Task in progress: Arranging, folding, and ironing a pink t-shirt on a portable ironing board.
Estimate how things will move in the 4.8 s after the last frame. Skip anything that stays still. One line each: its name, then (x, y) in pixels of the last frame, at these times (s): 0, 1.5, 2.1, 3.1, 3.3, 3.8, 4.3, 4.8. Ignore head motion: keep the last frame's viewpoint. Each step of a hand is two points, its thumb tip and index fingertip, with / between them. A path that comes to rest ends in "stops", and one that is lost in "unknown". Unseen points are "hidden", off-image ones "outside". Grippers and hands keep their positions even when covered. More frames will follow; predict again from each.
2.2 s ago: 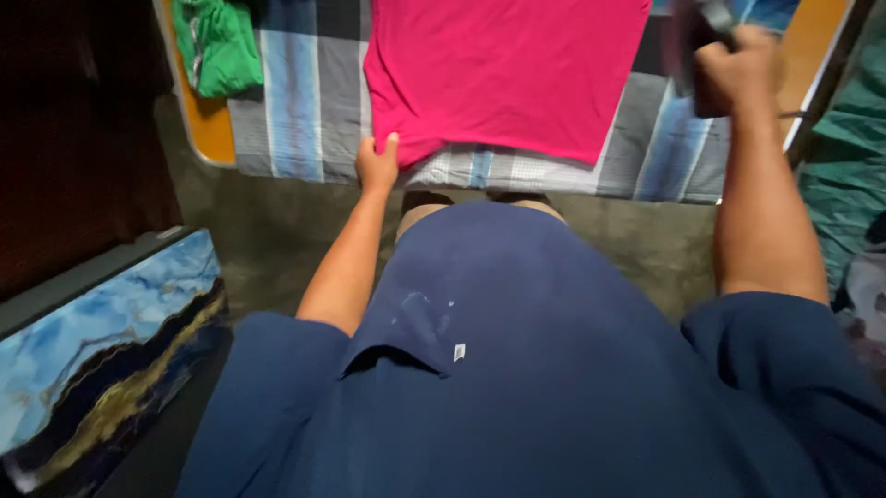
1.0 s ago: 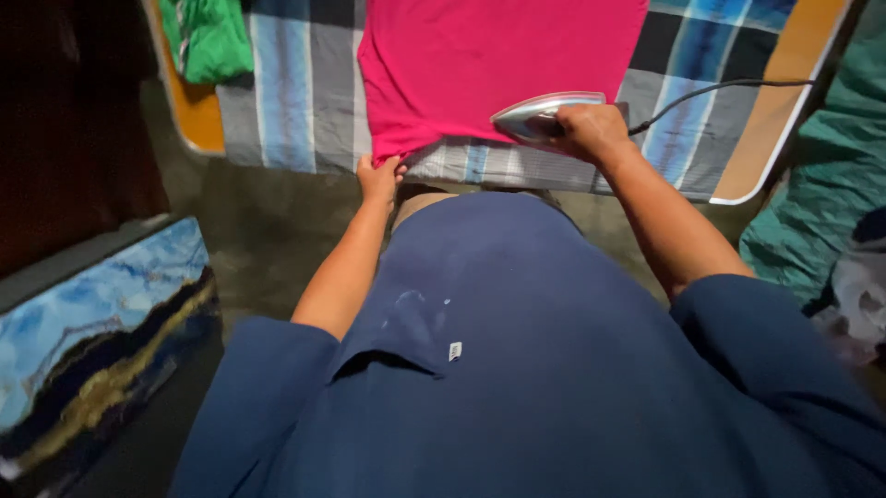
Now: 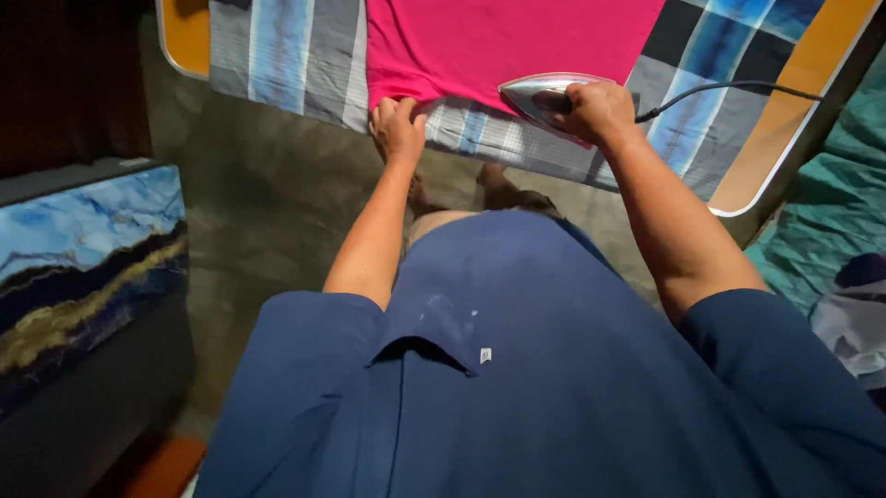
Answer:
pink t-shirt: (509, 25) (519, 8) (513, 10) outside outside outside outside outside
silver corded iron: (561, 104) (567, 88) (556, 94) (497, 36) (467, 40) (443, 38) (422, 24) (414, 16)
left hand: (425, 117)/(413, 103) (428, 95)/(414, 107) (412, 116)/(410, 106) (387, 72)/(373, 79) (382, 74)/(371, 83) (373, 4)/(356, 12) (362, 10)/(354, 21) (375, 59)/(366, 71)
right hand: (552, 119)/(572, 106) (556, 102)/(575, 92) (542, 109)/(565, 101) (491, 54)/(512, 41) (451, 54)/(480, 43) (423, 56)/(453, 47) (413, 33)/(432, 25) (392, 26)/(424, 20)

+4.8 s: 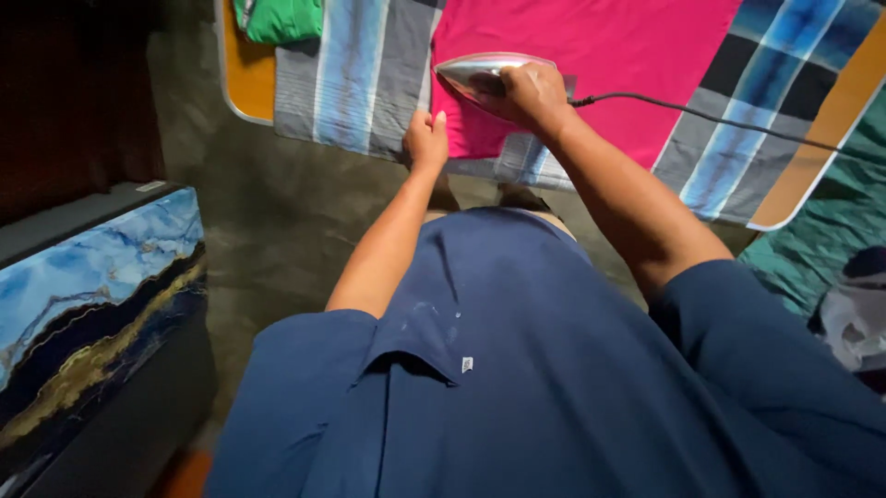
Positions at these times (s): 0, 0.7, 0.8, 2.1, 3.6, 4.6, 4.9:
pink t-shirt: (584, 44) (587, 52) (583, 51) (565, 38) outside (599, 12) (591, 25)
silver corded iron: (498, 83) (515, 97) (522, 92) (657, 140) (545, 2) (546, 41) (618, 42)
left hand: (443, 112)/(433, 122) (452, 134)/(439, 137) (447, 136)/(436, 137) (483, 115)/(446, 41) (439, 29)/(427, 35) (429, 43)/(417, 49) (426, 42)/(413, 48)
right hand: (478, 93)/(506, 85) (492, 115)/(514, 104) (502, 99)/(522, 98) (640, 150)/(662, 151) (527, 8)/(548, 0) (524, 45)/(548, 46) (608, 37)/(629, 43)

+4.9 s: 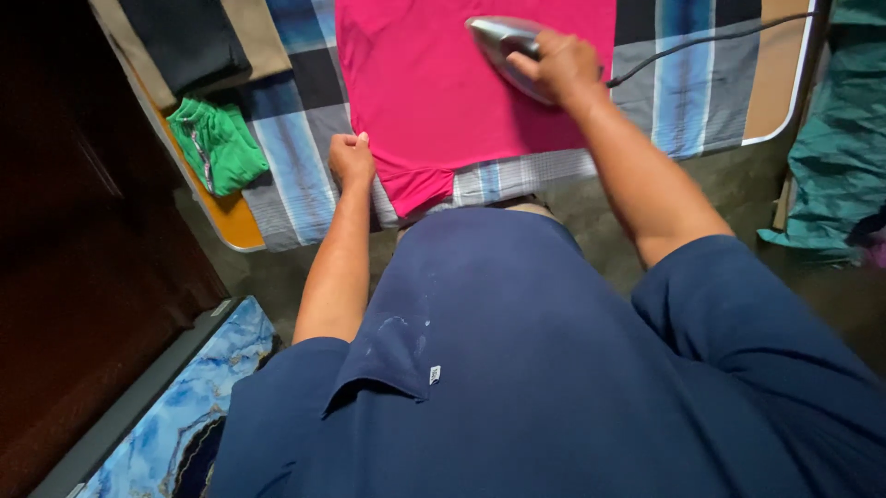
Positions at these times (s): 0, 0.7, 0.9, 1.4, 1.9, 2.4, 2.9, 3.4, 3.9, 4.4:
pink t-shirt: (473, 69) (513, 43) (513, 43) (513, 43) (513, 43) (513, 43) (513, 43) (474, 31) (466, 35) (464, 36)
silver corded iron: (523, 55) (563, 64) (575, 67) (615, 114) (554, 61) outside outside outside (469, 0) outside
left hand: (364, 134)/(357, 144) (427, 127)/(390, 88) (461, 152)/(420, 94) (463, 156)/(413, 92) (460, 148)/(406, 84) (455, 155)/(400, 83) (443, 109)/(404, 74) (357, 63)/(345, 68) outside outside

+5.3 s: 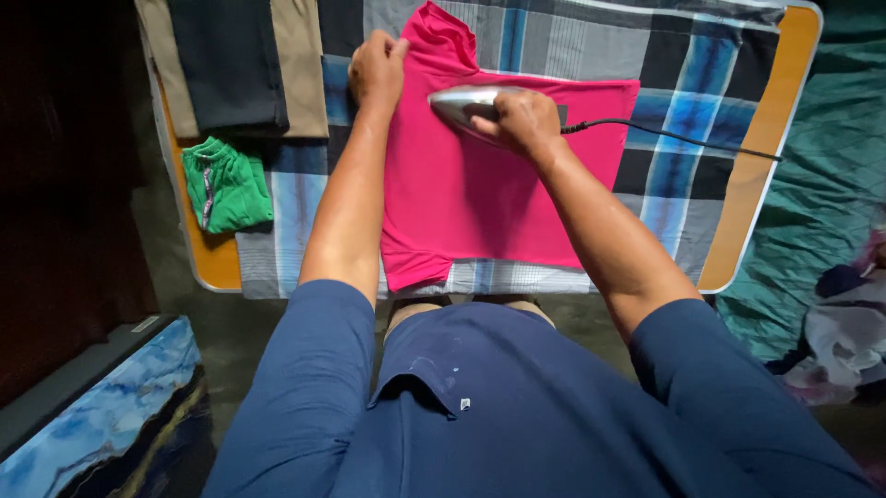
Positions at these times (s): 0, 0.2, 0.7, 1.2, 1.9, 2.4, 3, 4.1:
silver corded iron: (491, 111) (484, 102) (445, 83) (413, 119) (410, 146) (410, 206) (504, 167) (628, 154)
left hand: (407, 45)/(390, 45) (396, 89)/(374, 80) (388, 131)/(367, 125) (385, 151)/(366, 146) (382, 209)/(372, 202) (320, 197)/(322, 196) (398, 173)/(375, 148) (454, 210)/(431, 164)
right hand: (475, 121)/(502, 113) (467, 105)/(493, 99) (426, 87)/(449, 77) (399, 113)/(425, 115) (397, 136)/(417, 146) (390, 208)/(412, 210) (480, 177)/(503, 171) (624, 151)/(649, 153)

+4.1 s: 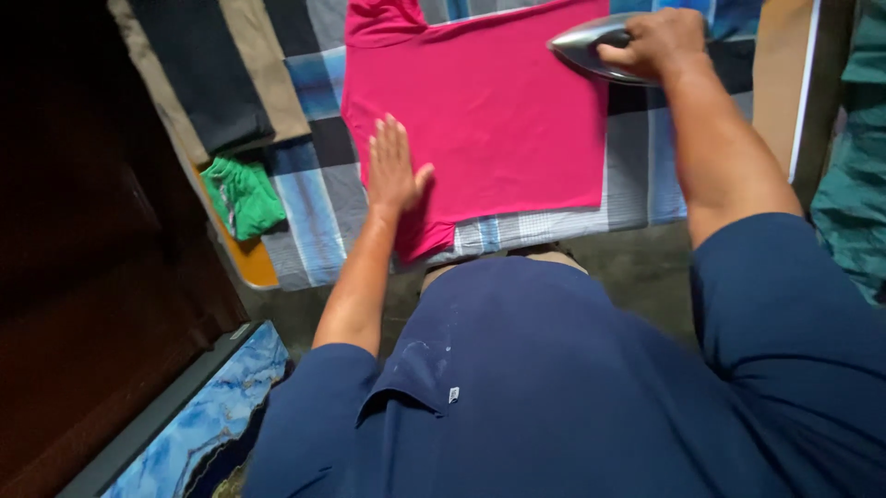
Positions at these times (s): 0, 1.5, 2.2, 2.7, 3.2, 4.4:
silver corded iron: (609, 50) (555, 180) (583, 148) (590, 121) (614, 171) (603, 172)
left hand: (432, 164)/(395, 123) (429, 256)/(392, 205) (428, 255)/(435, 223) (430, 271)/(436, 233) (432, 274)/(436, 235) (426, 249)/(429, 227)
right hand: (602, 47)/(636, 41) (547, 212)/(561, 199) (570, 178)/(587, 161) (579, 130)/(605, 118) (596, 198)/(617, 180) (584, 184)/(608, 174)

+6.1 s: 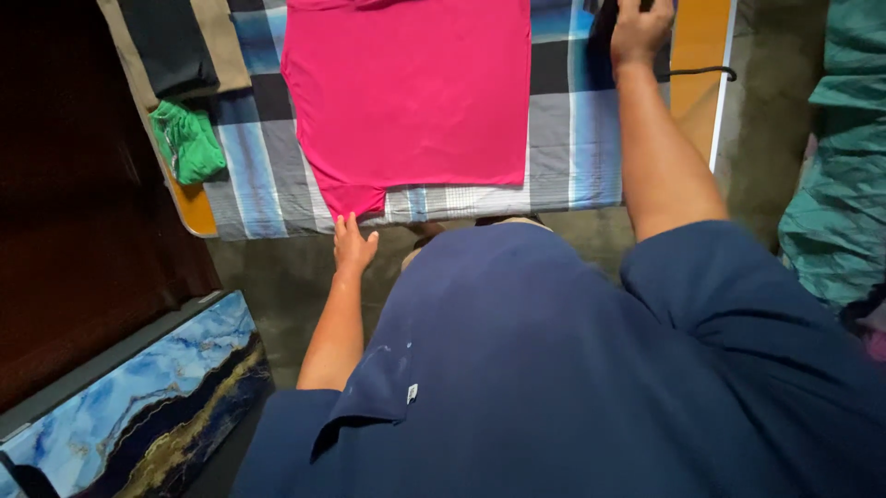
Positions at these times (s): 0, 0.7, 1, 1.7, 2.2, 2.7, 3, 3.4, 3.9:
pink t-shirt: (408, 94) (426, 107) (430, 100) (431, 107) (425, 76) (427, 69) (424, 69) (419, 72) (427, 73)
left hand: (377, 232)/(349, 209) (359, 212)/(341, 214) (370, 210)/(359, 215) (353, 218)/(344, 209) (300, 102)/(270, 86) (311, 141)/(299, 140) (306, 139)/(302, 144) (315, 138)/(306, 139) (307, 147)/(303, 149)

